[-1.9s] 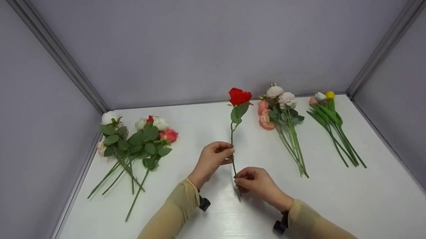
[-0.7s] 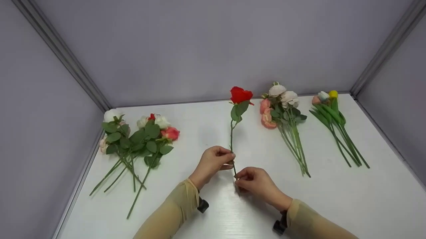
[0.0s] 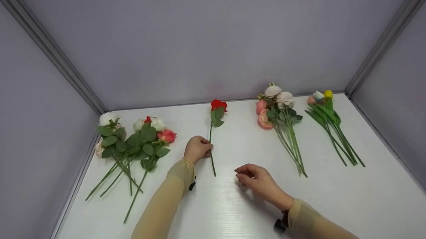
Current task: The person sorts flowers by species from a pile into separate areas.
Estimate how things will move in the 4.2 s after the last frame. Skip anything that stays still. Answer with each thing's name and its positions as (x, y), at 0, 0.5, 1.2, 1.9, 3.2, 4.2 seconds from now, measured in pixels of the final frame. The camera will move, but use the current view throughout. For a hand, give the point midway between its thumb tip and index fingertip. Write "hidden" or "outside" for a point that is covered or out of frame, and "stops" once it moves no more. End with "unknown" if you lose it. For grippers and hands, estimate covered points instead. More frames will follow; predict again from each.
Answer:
white rose: (135, 149) (135, 149) (135, 149) (134, 149) (223, 123) (225, 127)
left hand: (212, 144) (212, 143) (126, 153) (123, 163) (226, 140) (230, 139)
right hand: (237, 172) (237, 171) (200, 171) (177, 190) (230, 171) (232, 178)

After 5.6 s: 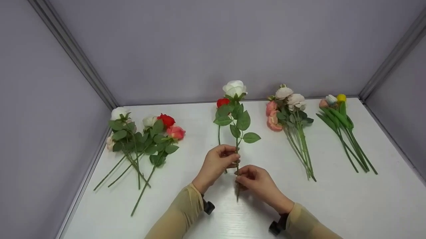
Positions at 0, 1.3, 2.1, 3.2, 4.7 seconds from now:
large red rose: (146, 146) (146, 146) (146, 147) (163, 135) (230, 132)
left hand: (239, 151) (225, 142) (142, 150) (166, 139) (234, 148)
right hand: (237, 174) (242, 169) (200, 171) (208, 175) (234, 176)

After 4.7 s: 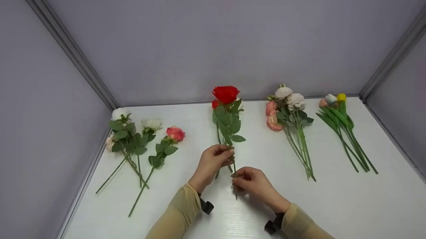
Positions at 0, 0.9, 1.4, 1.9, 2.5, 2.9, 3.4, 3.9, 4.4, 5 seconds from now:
coral pink rose: (156, 161) (156, 161) (156, 161) (156, 161) (156, 161) (156, 161) (155, 162) (156, 161) (176, 151) (221, 123)
left hand: (233, 149) (234, 148) (234, 145) (236, 143) (221, 145) (167, 150) (153, 167) (154, 168) (176, 158) (224, 133)
right hand: (233, 177) (234, 177) (241, 167) (251, 165) (250, 163) (224, 163) (179, 187) (190, 187) (212, 174) (230, 169)

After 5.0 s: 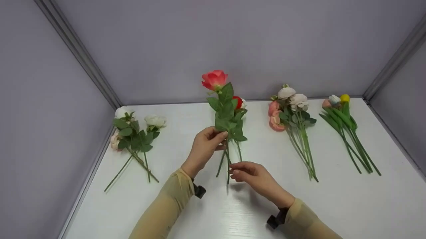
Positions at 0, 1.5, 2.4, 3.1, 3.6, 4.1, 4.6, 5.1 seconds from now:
coral pink rose: (224, 122) (238, 129) (233, 127) (205, 126) (212, 135) stops
left hand: (227, 132) (241, 146) (236, 146) (212, 137) (216, 145) (213, 146) (159, 139) (146, 150)
right hand: (232, 168) (238, 172) (237, 173) (233, 168) (241, 168) (241, 166) (209, 169) (178, 188)

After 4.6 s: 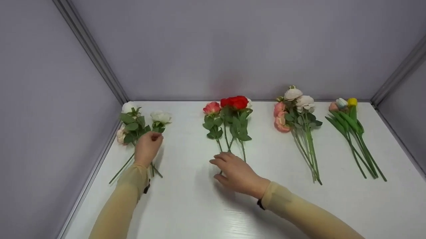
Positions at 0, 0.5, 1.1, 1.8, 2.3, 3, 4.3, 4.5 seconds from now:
bright white rose: (143, 135) (143, 135) (143, 132) (241, 130) (253, 138) (249, 129) (250, 132) (244, 133)
left hand: (164, 135) (151, 145) (155, 139) (239, 155) (249, 169) (244, 177) (246, 186) (243, 185)
right hand: (213, 167) (181, 184) (204, 178) (252, 136) (256, 134) (248, 146) (244, 149) (239, 149)

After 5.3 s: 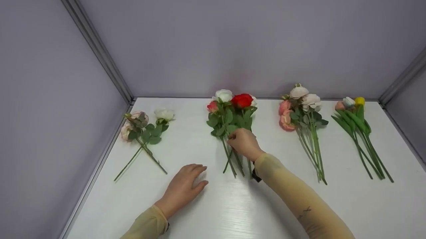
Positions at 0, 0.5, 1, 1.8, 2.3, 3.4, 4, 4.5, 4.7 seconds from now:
cream white rose: (147, 140) (147, 140) (147, 140) (147, 141) (148, 140) (253, 128) (260, 132) (257, 132) (256, 132)
left hand: (208, 173) (200, 166) (181, 157) (138, 151) (141, 151) (248, 157) (252, 182) (251, 186) (250, 186)
right hand: (230, 143) (233, 144) (227, 137) (168, 174) (179, 172) (248, 141) (254, 145) (255, 144) (252, 147)

